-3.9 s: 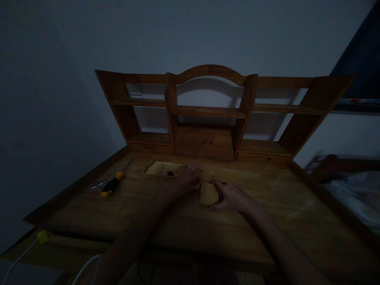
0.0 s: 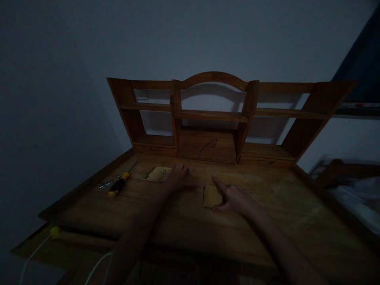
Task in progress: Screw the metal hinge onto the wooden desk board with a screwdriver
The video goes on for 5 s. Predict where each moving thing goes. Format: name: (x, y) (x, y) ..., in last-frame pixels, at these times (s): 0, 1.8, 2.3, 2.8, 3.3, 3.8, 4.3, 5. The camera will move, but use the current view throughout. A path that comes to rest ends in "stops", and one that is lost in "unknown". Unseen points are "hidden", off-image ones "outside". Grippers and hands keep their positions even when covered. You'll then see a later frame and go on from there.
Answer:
silver metal hinge: (106, 185) hidden (194, 162) (210, 171) (213, 173) (211, 170) (210, 172) (212, 168)

